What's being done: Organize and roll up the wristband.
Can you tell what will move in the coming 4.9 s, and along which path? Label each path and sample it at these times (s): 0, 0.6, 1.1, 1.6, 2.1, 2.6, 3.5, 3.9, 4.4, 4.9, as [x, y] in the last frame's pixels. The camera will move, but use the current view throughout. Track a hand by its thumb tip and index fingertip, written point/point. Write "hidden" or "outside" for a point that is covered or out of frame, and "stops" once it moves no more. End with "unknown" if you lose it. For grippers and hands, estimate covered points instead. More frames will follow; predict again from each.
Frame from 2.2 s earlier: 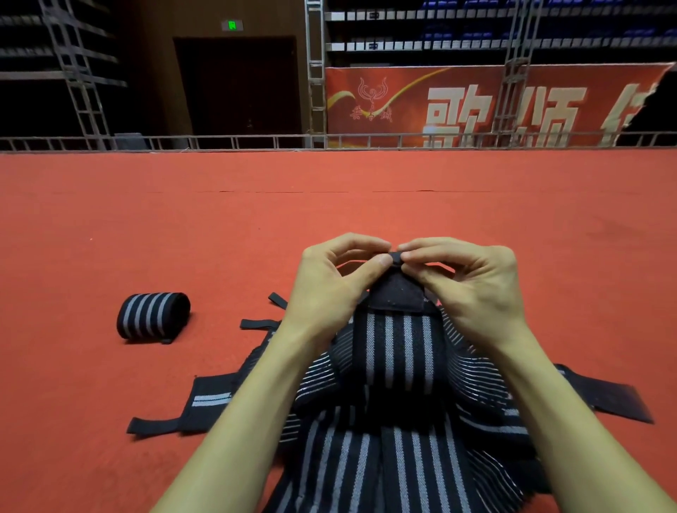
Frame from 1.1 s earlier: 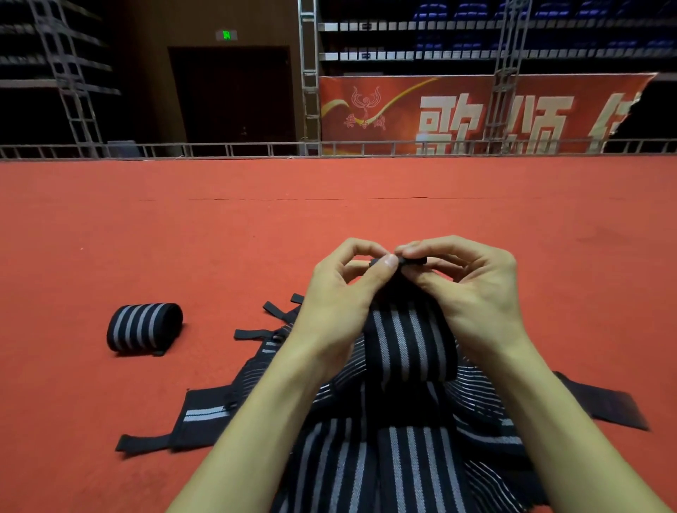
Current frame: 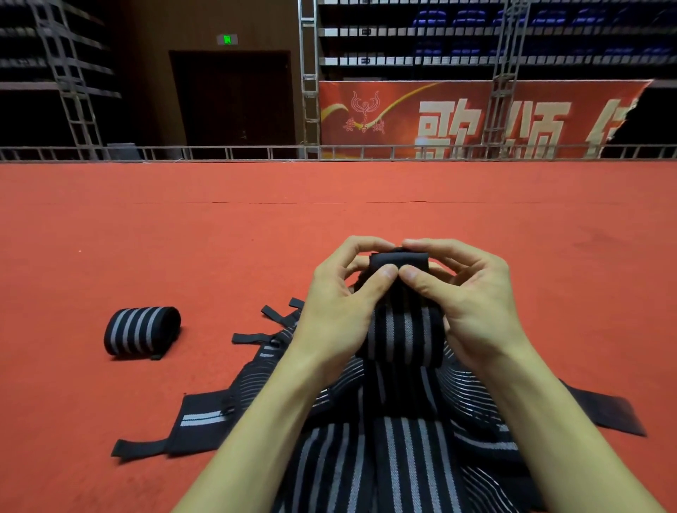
black wrist wrap with wide grey stripes: [402, 317] [399, 315] [394, 308] [394, 303] [395, 304] [396, 303] [403, 299] [406, 301] [396, 291] [403, 296]
left hand: [393, 265]/[402, 247] [391, 284]/[394, 256] [385, 273]/[384, 239] [383, 275]/[378, 235] [380, 281]/[375, 243] [386, 240]/[388, 242] [391, 265]/[387, 239] [392, 276]/[386, 244] [386, 277]/[378, 228] [406, 283]/[392, 236]
right hand: [396, 272]/[402, 248] [401, 283]/[401, 251] [390, 282]/[401, 225] [389, 275]/[399, 223] [392, 265]/[402, 234] [392, 275]/[403, 245] [404, 280]/[398, 236] [408, 281]/[410, 241] [395, 260]/[396, 226] [398, 262]/[405, 246]

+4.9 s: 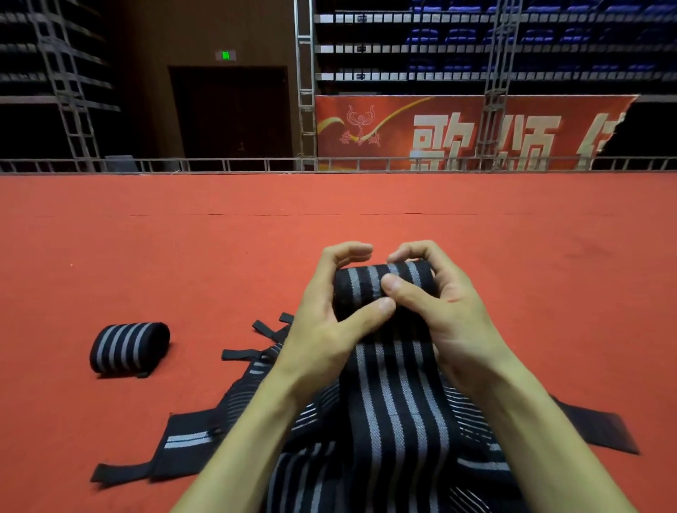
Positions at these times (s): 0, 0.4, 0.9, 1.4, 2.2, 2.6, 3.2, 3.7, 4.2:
black wrist wrap with wide grey stripes: [388, 315] [388, 310] [383, 310] [379, 300] [382, 296] [383, 291] [378, 297] [388, 297] [381, 291]
left hand: [391, 301]/[377, 254] [378, 288]/[372, 255] [368, 283]/[365, 253] [367, 291]/[362, 255] [378, 272]/[373, 238] [381, 295]/[365, 240] [367, 292]/[367, 254] [375, 298]/[381, 251] [370, 304]/[371, 249]
right hand: [383, 281]/[390, 265] [371, 280]/[380, 252] [376, 297]/[386, 254] [362, 299]/[390, 236] [382, 294]/[393, 253] [381, 275]/[386, 239] [377, 295]/[380, 254] [391, 275]/[389, 249] [378, 279]/[385, 245]

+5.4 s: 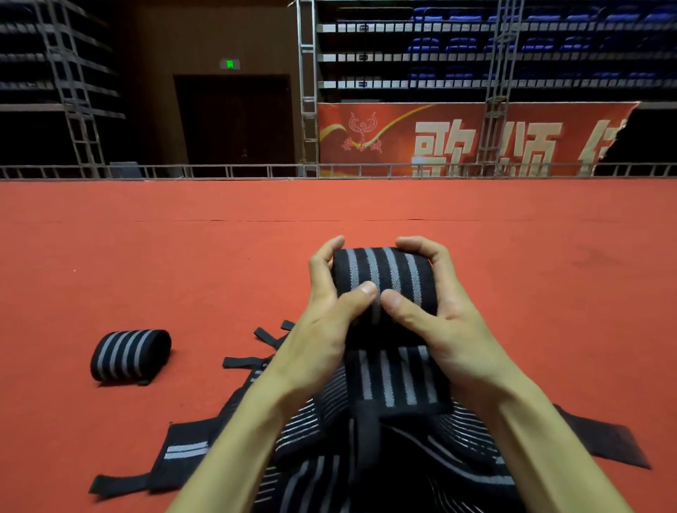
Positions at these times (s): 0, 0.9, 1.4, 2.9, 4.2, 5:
black wrist wrap with wide grey stripes: [385, 291] [392, 292] [395, 305] [63, 407] [65, 424] [65, 424]
left hand: [372, 287]/[354, 232] [386, 298]/[369, 251] [374, 321]/[367, 269] [67, 436]/[82, 374] [303, 404]/[308, 387] [343, 394]/[337, 379]
right hand: [384, 300]/[392, 246] [390, 297]/[404, 259] [394, 336]/[397, 272] [63, 435]/[103, 375] [356, 397]/[367, 370] [351, 396]/[355, 369]

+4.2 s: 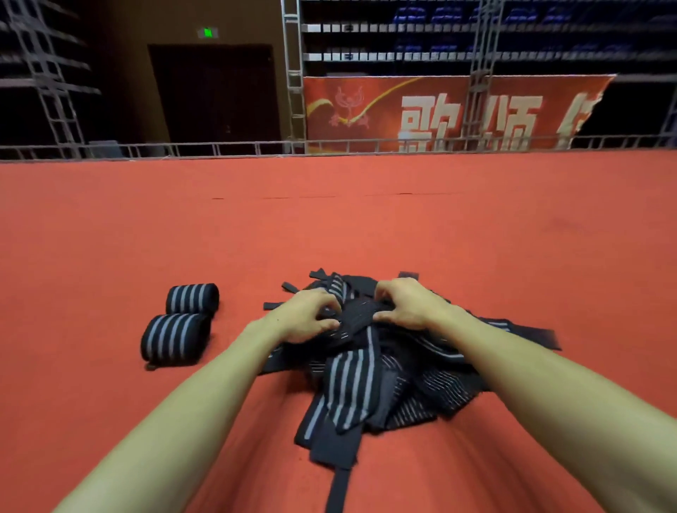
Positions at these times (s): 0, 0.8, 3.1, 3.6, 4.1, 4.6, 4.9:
black elastic band with thin stripes: [358, 315] [364, 315] [309, 352] [337, 354] [312, 338] [340, 361] [340, 351]
left hand: [335, 321]/[336, 312] [360, 317]/[354, 309] [282, 373]/[300, 345] [338, 343]/[337, 333] [270, 335]/[283, 326] [345, 346]/[338, 335] [319, 339]/[333, 329]
right hand: [371, 314]/[377, 299] [366, 316]/[367, 301] [362, 324]/[351, 311] [368, 342]/[361, 322] [372, 335]/[363, 315] [364, 334]/[361, 327] [387, 338]/[381, 331]

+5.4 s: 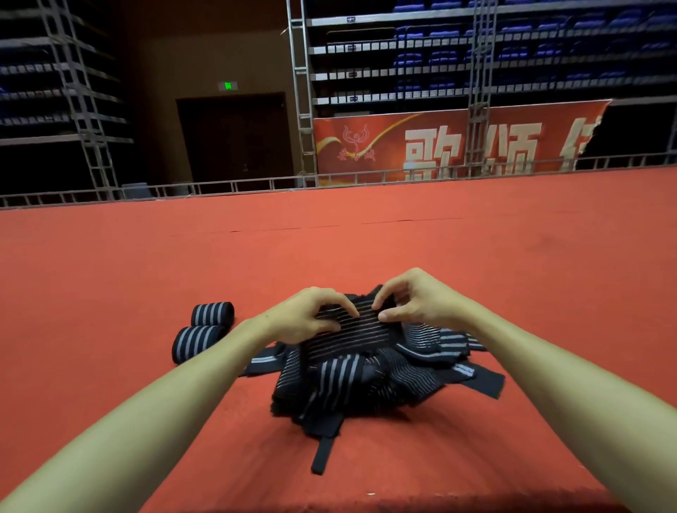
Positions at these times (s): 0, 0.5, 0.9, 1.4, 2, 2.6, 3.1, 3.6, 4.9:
black elastic band with thin stripes: [344, 333] [349, 330] [345, 349] [348, 326] [366, 295] [436, 257] [448, 325] [452, 337] [446, 333]
black elastic band with thin stripes: hidden hidden hidden hidden hidden hidden [375, 309] [369, 327] [325, 335]
left hand: [342, 326]/[357, 313] [354, 319]/[376, 299] [372, 301]/[382, 279] [344, 262]/[353, 263] [363, 276]/[370, 248] [419, 327]/[425, 265] [417, 354]/[424, 317] [394, 311]/[401, 296] [312, 340]/[331, 328]
right hand: [376, 315]/[373, 310] [390, 312]/[380, 298] [381, 283]/[376, 275] [375, 267]/[370, 267] [376, 232]/[378, 193] [444, 161]/[452, 124] [458, 245]/[460, 218] [468, 267]/[469, 241] [450, 259]/[449, 232]

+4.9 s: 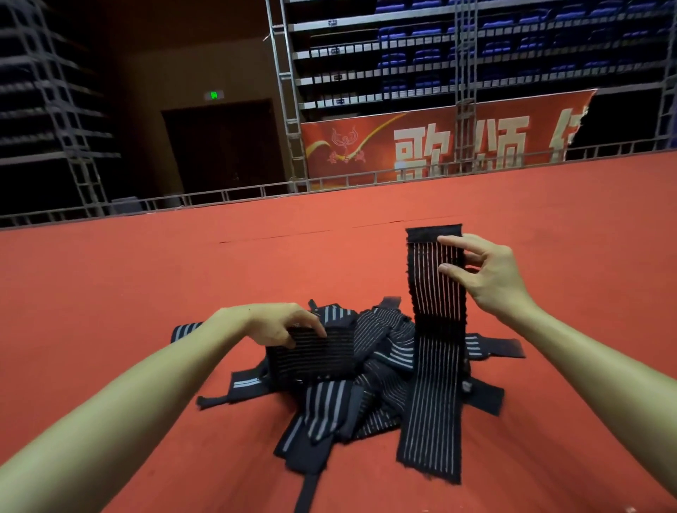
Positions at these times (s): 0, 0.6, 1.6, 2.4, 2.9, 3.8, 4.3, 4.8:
black elastic band with thin stripes: [437, 349] [430, 353] [397, 295] [406, 287] [409, 291] [414, 303] [412, 302] [400, 282]
black elastic band with thin stripes: [311, 354] [321, 357] [330, 270] [358, 246] [367, 250] [376, 261] [373, 266] [364, 251]
left hand: [297, 360]/[317, 346] [322, 346]/[333, 343] [308, 205]/[315, 196] [329, 159]/[329, 148] [340, 162]/[340, 148] [347, 175]/[335, 167] [344, 166]/[324, 157] [356, 209]/[344, 151]
right hand: [438, 267]/[435, 238] [412, 273]/[406, 242] [387, 175]/[383, 157] [367, 157]/[358, 135] [381, 156]/[375, 146] [388, 162]/[396, 142] [385, 163]/[399, 156] [384, 156]/[381, 122]

